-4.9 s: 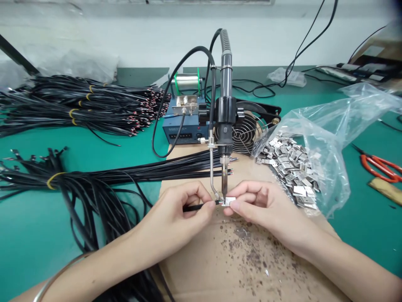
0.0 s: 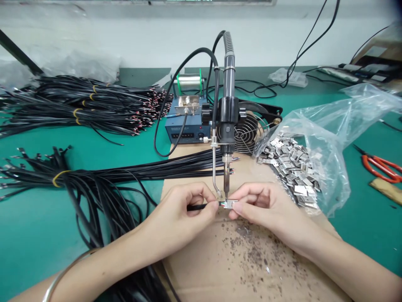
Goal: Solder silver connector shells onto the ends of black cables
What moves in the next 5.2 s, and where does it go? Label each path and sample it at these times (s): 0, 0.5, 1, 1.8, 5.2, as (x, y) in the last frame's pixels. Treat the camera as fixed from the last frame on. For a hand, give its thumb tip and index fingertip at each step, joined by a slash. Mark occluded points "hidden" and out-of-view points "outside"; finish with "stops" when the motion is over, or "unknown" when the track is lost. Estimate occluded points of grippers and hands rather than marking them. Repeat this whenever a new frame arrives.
black flat cable: (197, 207) (197, 207) (198, 211) (198, 206) (170, 275)
silver connector shell: (231, 204) (230, 205) (232, 211) (231, 203) outside
left hand: (217, 203)/(215, 215) (217, 204)/(214, 215) (219, 210)/(216, 221) (218, 203)/(216, 216) (163, 182)/(165, 187)
right hand: (227, 204)/(227, 204) (227, 205)/(226, 205) (227, 216)/(228, 214) (226, 206)/(226, 205) unknown

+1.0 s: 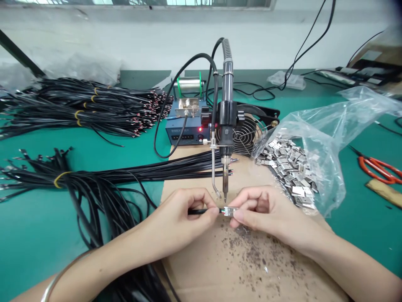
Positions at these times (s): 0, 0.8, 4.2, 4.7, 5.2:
black flat cable: (198, 211) (197, 207) (170, 274) stops
silver connector shell: (231, 211) (230, 204) outside stops
black flat cable: hidden hidden (175, 169) (132, 153) (171, 259)
left hand: (218, 210)/(215, 221) (217, 203)/(215, 216) (163, 183)/(165, 188) (120, 174)/(123, 174) (185, 242)/(162, 256)
right hand: (226, 216)/(227, 215) (225, 206)/(225, 205) unknown

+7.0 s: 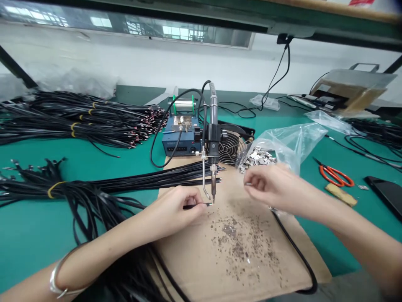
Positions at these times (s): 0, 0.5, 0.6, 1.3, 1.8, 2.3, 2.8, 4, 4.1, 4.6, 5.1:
silver connector shell: (247, 184) (215, 201) (216, 200) (216, 200) (217, 200) (218, 201) (217, 201) stops
right hand: (249, 186)/(247, 190) (211, 199)/(214, 201) (212, 199)/(214, 201) (211, 200)/(216, 201) (213, 200)/(217, 201) (215, 199)/(216, 203) (212, 202)/(217, 203) (213, 205)/(217, 205) (213, 205)/(217, 205) (213, 204)/(218, 205) (213, 208)/(217, 206)

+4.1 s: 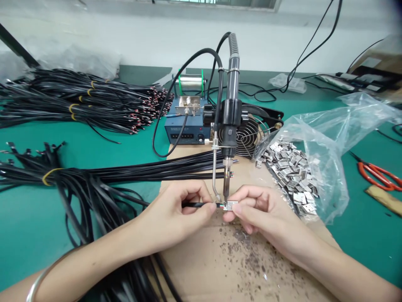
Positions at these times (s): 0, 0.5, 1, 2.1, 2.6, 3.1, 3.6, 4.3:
black flat cable: (193, 204) (194, 204) (194, 207) (194, 205) (195, 206) (195, 206) (195, 207) (196, 216)
silver connector shell: (231, 206) (229, 205) (229, 206) (230, 207) (229, 207) (230, 207) (229, 208) (231, 220)
left hand: (214, 205)/(207, 215) (213, 206)/(207, 216) (216, 205)/(215, 219) (218, 204)/(215, 217) (216, 205)/(216, 218) (217, 204)/(217, 218) (217, 206)/(216, 220) (219, 218)/(215, 233)
right hand: (224, 209)/(229, 208) (225, 208)/(230, 208) (223, 212)/(229, 209) (227, 210)/(230, 212) (225, 213)/(230, 212) (227, 212)/(230, 214) (228, 214)/(229, 216) (226, 224)/(227, 228)

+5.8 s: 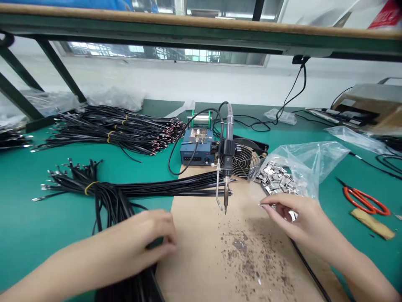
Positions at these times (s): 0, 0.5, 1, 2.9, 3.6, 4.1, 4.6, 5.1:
black flat cable: hidden hidden (178, 185) (212, 252) (200, 261) (191, 269) (184, 262) (189, 267)
silver connector shell: (261, 204) (268, 247) (273, 246) (221, 266) (235, 284) (217, 278) (218, 276) (216, 273)
left hand: (174, 229)/(174, 241) (173, 195)/(171, 193) (172, 186)/(167, 189) (204, 251)/(189, 273) unknown
right hand: (268, 206)/(261, 208) (272, 252)/(259, 252) (278, 252)/(264, 251) (218, 259)/(216, 254) (236, 261)/(242, 278) (212, 264)/(218, 275) (216, 265)/(222, 267) (212, 262)/(221, 272)

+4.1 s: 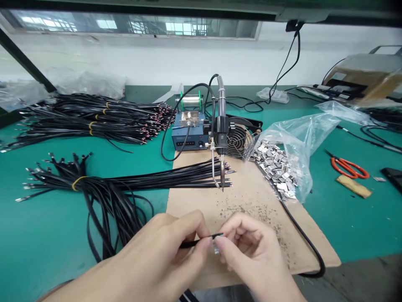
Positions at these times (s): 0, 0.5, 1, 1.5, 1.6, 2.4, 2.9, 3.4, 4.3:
black flat cable: (192, 243) (184, 238) (189, 242) (188, 247) (185, 246) (188, 235) (193, 207) (200, 193) (200, 192)
silver connector shell: (217, 247) (218, 246) (216, 243) (221, 249) (247, 222) (213, 242) (237, 214) (224, 190) (225, 188)
left hand: (204, 240)/(197, 259) (200, 234)/(189, 258) (205, 238)/(197, 259) (200, 247)/(193, 263) (199, 242)/(189, 260) (207, 227)/(194, 247) (207, 204)/(201, 215) (213, 193)/(211, 201) (215, 191)/(213, 199)
right hand: (211, 237)/(218, 245) (216, 237)/(221, 238) (211, 234)/(220, 242) (220, 229)/(233, 240) (232, 218)/(243, 232) (206, 231)/(220, 239) (229, 215)/(234, 213) (219, 190)/(224, 191) (222, 187)/(223, 188)

